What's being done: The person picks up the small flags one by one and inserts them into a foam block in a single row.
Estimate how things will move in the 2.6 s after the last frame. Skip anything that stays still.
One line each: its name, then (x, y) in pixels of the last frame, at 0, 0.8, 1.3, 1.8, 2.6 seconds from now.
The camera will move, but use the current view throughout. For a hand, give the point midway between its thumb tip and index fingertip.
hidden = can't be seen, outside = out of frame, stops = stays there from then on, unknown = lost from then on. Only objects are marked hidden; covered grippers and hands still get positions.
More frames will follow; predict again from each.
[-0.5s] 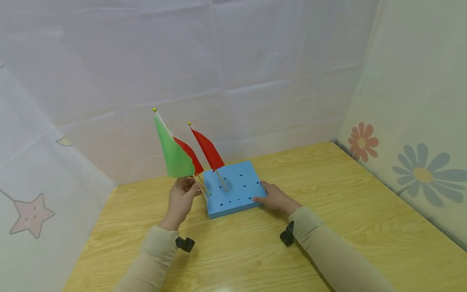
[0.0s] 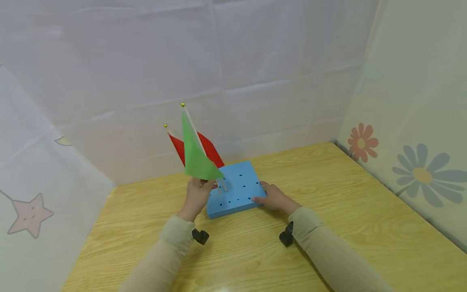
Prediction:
small green flag: (198, 153) (229, 155) (231, 150) (231, 158) hidden
left hand: (220, 176) (242, 174) (245, 170) (246, 173) unknown

